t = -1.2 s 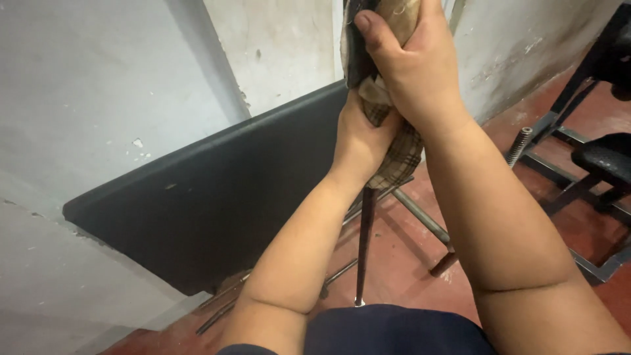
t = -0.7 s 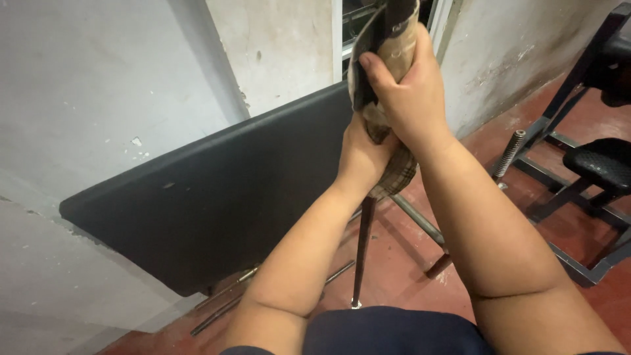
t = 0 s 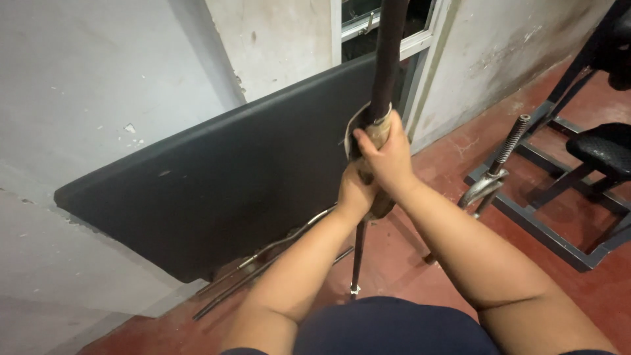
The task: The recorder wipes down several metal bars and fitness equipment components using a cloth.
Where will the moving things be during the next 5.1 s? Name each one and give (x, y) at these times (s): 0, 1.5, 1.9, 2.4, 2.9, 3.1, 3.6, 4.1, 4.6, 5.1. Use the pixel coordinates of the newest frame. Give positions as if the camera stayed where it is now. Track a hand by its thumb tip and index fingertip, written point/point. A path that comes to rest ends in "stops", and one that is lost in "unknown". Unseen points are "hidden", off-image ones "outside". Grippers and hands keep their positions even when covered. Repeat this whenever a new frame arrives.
long dark metal barbell bar: (379, 110) (369, 132) (373, 179) (346, 204) (349, 248) (356, 263) (360, 299) (285, 281) outside outside
brown plaid cloth: (381, 204) (378, 182) (364, 213) (369, 143) (370, 223) (374, 238) (370, 268) (351, 351) outside outside
beige cloth with dark inner side: (371, 131) (398, 99) (383, 100) (346, 230) (347, 141) (348, 165) (340, 203) (300, 335) outside outside
left hand: (387, 174)/(375, 160) (381, 159)/(364, 141) (374, 205)/(367, 181) (372, 119)/(346, 97) (368, 191)/(350, 169) (371, 205)/(354, 184) (364, 235)/(335, 215) (328, 314)/(302, 306) outside outside
right hand: (358, 131)/(376, 116) (430, 75)/(413, 73) (364, 98)/(384, 74) (338, 221)/(343, 199) (335, 145)/(349, 115) (331, 172)/(344, 144) (324, 212)/(326, 190) outside/(282, 312) outside outside

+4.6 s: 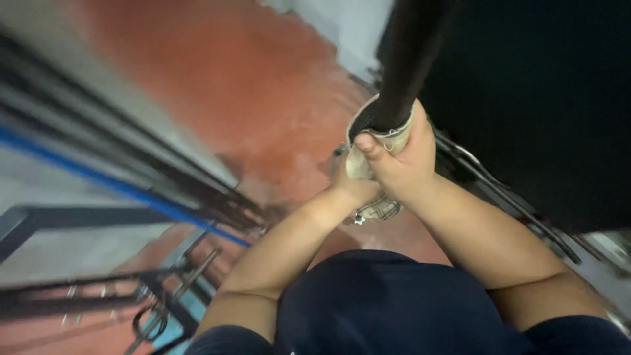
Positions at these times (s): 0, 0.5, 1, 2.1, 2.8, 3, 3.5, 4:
long dark metal barbell bar: (390, 116) (294, 94) (183, 116) (250, 205) (251, 205) (251, 207) (234, 186) (216, 184)
brown plaid cloth: (378, 207) (325, 187) (276, 197) (242, 178) (242, 179) (238, 181) (236, 185) (234, 194)
beige cloth with dark inner side: (377, 136) (287, 121) (195, 148) (157, 136) (168, 137) (179, 142) (190, 140) (198, 144)
left hand: (400, 169)/(399, 140) (326, 151)/(312, 134) (253, 160)/(218, 148) (205, 151)/(185, 152) (205, 151)/(190, 154) (181, 168)/(189, 156) (207, 172)/(177, 164) (202, 178)/(175, 181)
right hand: (356, 141)/(375, 117) (267, 131)/(276, 103) (175, 163)/(162, 119) (147, 146)/(147, 109) (158, 143)/(151, 107) (172, 150)/(164, 118) (184, 147)/(178, 120) (190, 151)/(188, 130)

